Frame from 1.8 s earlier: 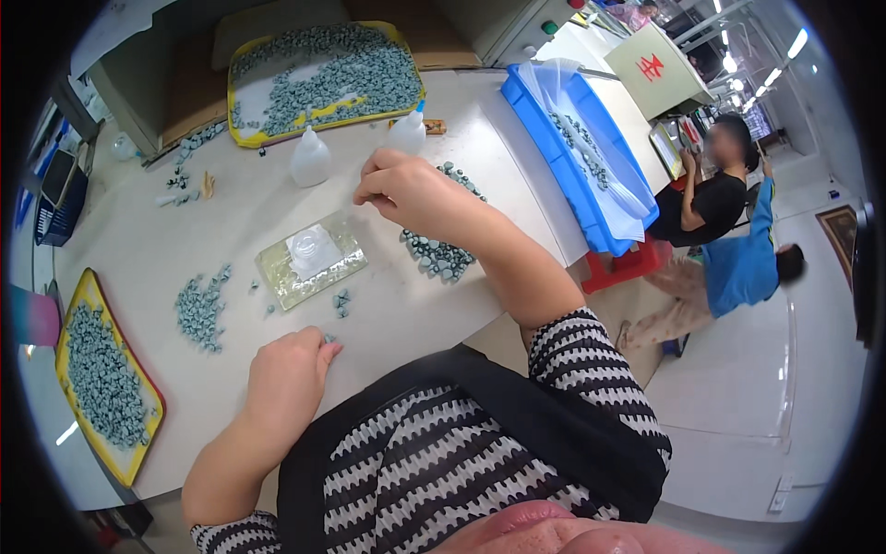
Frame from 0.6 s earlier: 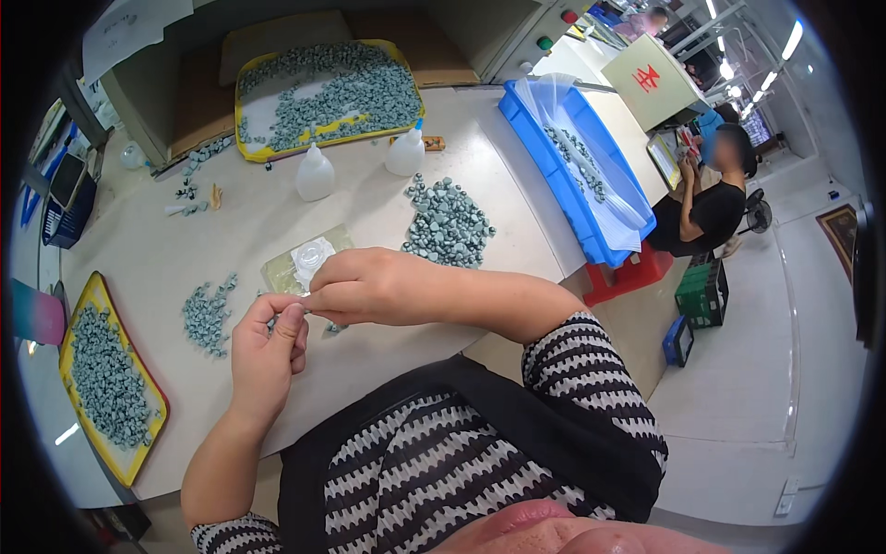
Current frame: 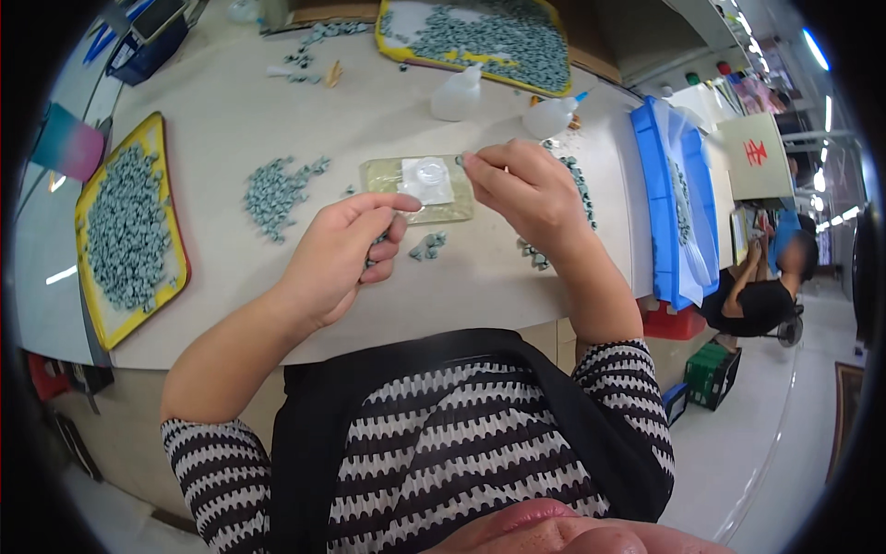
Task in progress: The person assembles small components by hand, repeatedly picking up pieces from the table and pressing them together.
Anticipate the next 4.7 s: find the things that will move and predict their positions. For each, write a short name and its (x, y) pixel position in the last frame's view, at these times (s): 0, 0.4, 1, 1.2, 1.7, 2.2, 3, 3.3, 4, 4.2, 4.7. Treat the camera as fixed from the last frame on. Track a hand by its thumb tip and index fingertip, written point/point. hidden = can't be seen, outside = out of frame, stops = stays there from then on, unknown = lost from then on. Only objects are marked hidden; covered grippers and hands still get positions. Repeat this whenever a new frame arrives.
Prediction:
small grey-green cap with black inside: (460, 159) (428, 171) (431, 166) (427, 171) (422, 170) (418, 170) (403, 214) (400, 220) hidden hidden hidden
handful of grey-green pieces: (374, 249) (352, 255) hidden hidden hidden (338, 236) hidden hidden hidden hidden (351, 226)
left hand: (394, 213)/(413, 211) (379, 209)/(389, 203) (369, 195)/(371, 220) (361, 192)/(368, 214) (364, 197)/(373, 202) (347, 184)/(361, 214) (378, 216)/(386, 247) (378, 219)/(383, 251) (395, 240)/(401, 261) (390, 236)/(404, 249) (384, 214)/(397, 227)
right hand: (482, 180)/(472, 163) (456, 188)/(439, 170) (441, 177)/(441, 169) (437, 176)/(437, 175) (443, 183)/(430, 169) (436, 181)/(427, 170) (416, 223)/(405, 209) (416, 221)/(402, 216) (532, 146)/(527, 133) (521, 152)/(516, 137) (468, 161)/(461, 147)

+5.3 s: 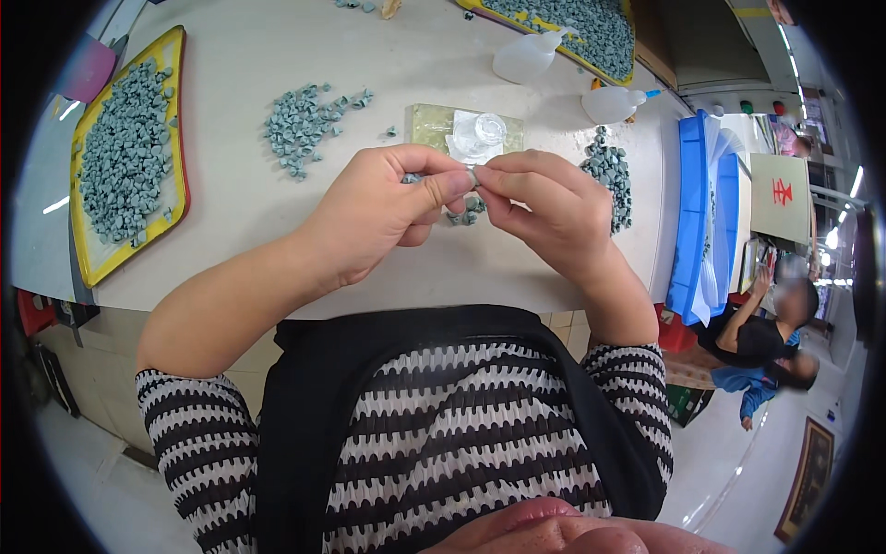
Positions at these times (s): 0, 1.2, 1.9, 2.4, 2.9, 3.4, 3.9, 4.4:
small grey-green cap with black inside: (473, 176) (506, 135) (460, 166) (447, 173) hidden hidden hidden hidden
small grey-green cap with black inside: hidden hidden hidden hidden hidden (572, 167) (480, 188) (469, 192)
handful of grey-green pieces: (411, 179) hidden (418, 208) hidden hidden hidden hidden hidden
left hand: (465, 175)/(469, 186) (447, 158)/(452, 174) (441, 149)/(447, 179) (433, 156)/(436, 187) (444, 182)/(437, 211) (450, 174)/(459, 186) (468, 191)/(476, 214) (465, 193)/(476, 218)
right hand: (490, 187)/(487, 172) (511, 151)/(513, 141) (475, 185)/(477, 166) (459, 195)/(460, 179) (569, 140)/(561, 120) (578, 171)/(574, 154) (497, 195)/(483, 172) (478, 197)/(468, 160)

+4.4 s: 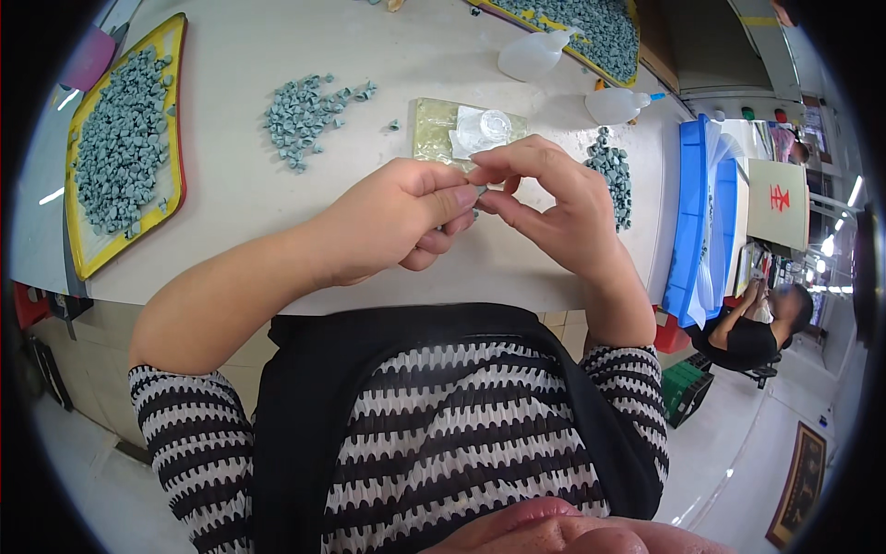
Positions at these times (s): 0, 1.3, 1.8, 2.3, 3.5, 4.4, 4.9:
small grey-green cap with black inside: (480, 190) (486, 201) (505, 130) (517, 131) (473, 173) (453, 169) hidden
left hand: (477, 190)/(485, 216) (479, 179)/(461, 226) (457, 172)/(469, 185) (455, 158)/(473, 160) (451, 147)/(430, 195) (446, 149)/(431, 198) (463, 189)/(447, 231)
right hand: (488, 195)/(481, 157) (495, 195)/(495, 184) (529, 154)/(519, 132) (523, 145)/(525, 135) (484, 179)/(490, 167) (479, 186)/(471, 173) (579, 184)/(577, 167)

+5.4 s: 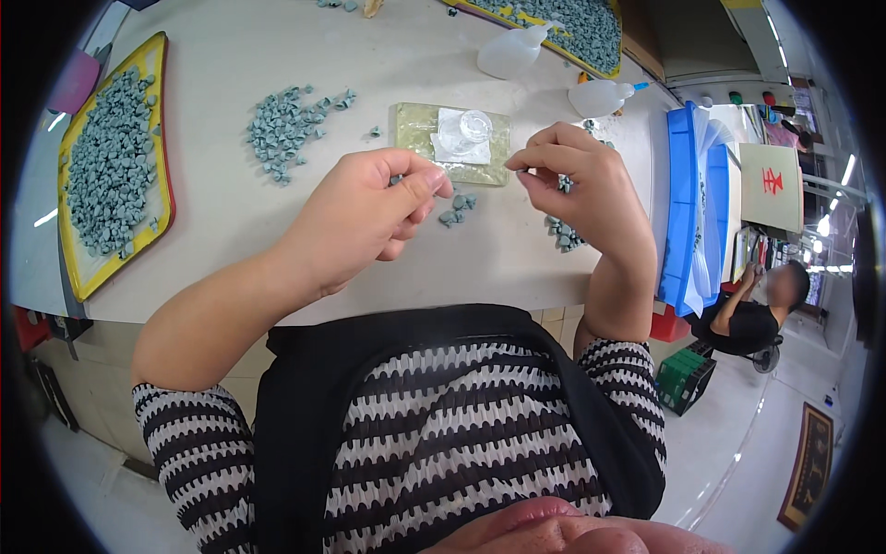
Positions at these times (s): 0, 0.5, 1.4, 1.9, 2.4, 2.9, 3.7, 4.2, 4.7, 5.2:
small grey-green cap with black inside: (517, 176) (464, 175) (479, 133) (480, 139) (444, 173) (420, 180) (517, 185) (563, 199) (580, 209) (575, 212)
left hand: (440, 178)/(445, 202) (448, 175)/(465, 198) (425, 163)/(420, 180) (410, 141)/(406, 185) (408, 143)/(409, 192) (406, 149)/(403, 196) (497, 147)/(495, 186) (544, 180)/(546, 210) (578, 211)/(571, 229) (562, 207)/(553, 222)
right hand: (535, 182)/(519, 160) (489, 186)/(480, 168) (503, 154)/(494, 134) (486, 155)/(487, 147) (460, 181)/(461, 176) (439, 199)/(433, 182) (533, 218)/(546, 181) (562, 232)/(588, 195) (576, 236)/(608, 204) (581, 243)/(596, 216)

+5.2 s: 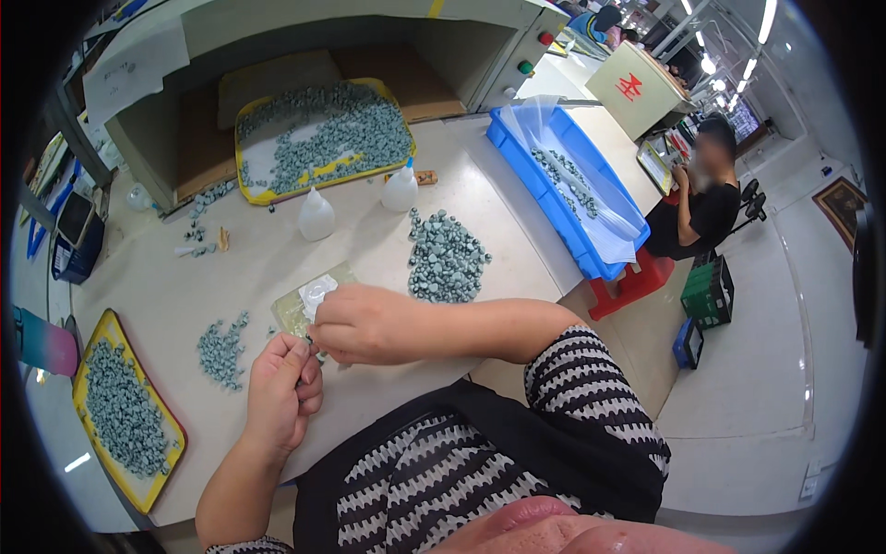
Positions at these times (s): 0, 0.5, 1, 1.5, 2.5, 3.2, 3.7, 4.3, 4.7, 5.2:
handful of grey-green pieces: hidden (275, 354) (261, 357) (269, 378) (311, 370) (277, 363) (256, 357) hidden hidden hidden
left hand: (304, 342)/(307, 351) (289, 344)/(293, 353) (273, 348)/(280, 355) (267, 348)/(276, 362) (310, 344)/(326, 349) (286, 334)/(295, 326) (269, 342)/(280, 333) (265, 344)/(280, 352) (265, 347)/(280, 354) (262, 350)/(276, 359)
right hand: (334, 349)/(320, 334) (380, 223)/(370, 218) (369, 255)/(359, 243) (339, 276)/(333, 268) (344, 289)/(323, 284) (326, 298)/(315, 289) (307, 299)/(290, 296) (306, 300)/(293, 301) (306, 301)/(291, 302) (291, 317)/(293, 316)

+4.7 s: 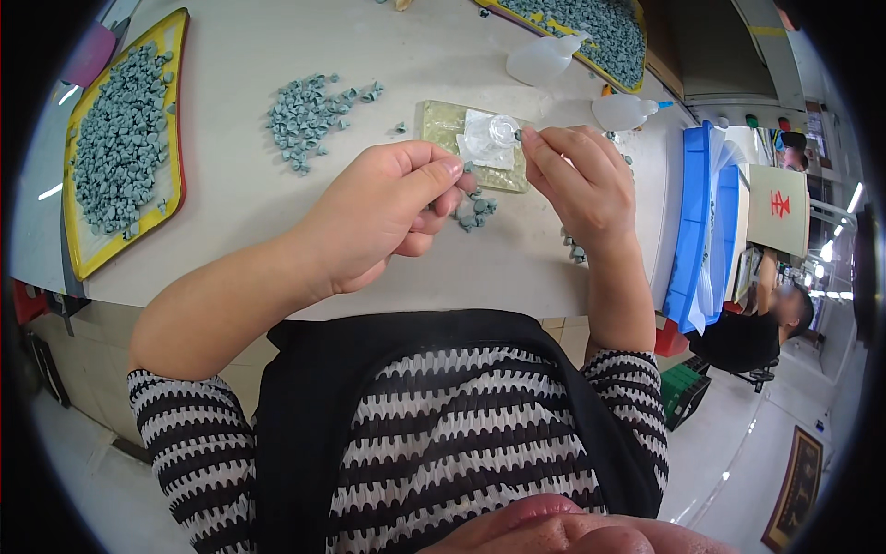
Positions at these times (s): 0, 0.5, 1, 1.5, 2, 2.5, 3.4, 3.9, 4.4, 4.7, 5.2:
small grey-green cap with black inside: (519, 134) (520, 146) (504, 166) (515, 166) (509, 180) (504, 180) (506, 182) (502, 186) stops
small grey-green cone piece: (467, 166) (474, 169) (480, 172) (483, 172) (487, 180) (493, 183) (496, 186) (493, 187) stops
left hand: (462, 163)/(470, 188) (464, 164)/(470, 192) (469, 160)/(468, 202) (475, 151)/(459, 200) (478, 154)/(441, 210) (486, 160)/(460, 219) (487, 156)/(464, 220) (484, 157)/(459, 218) (479, 159)/(457, 221) (481, 166)/(461, 224) (480, 169)/(468, 227)
right hand: (538, 150)/(537, 137) (529, 155)/(530, 156) (519, 165)/(519, 180) (516, 178)/(520, 170) (514, 188)/(523, 174) (513, 187)/(515, 176) (507, 191)/(513, 179) (502, 193)/(508, 182) (492, 211)/(508, 183) stops

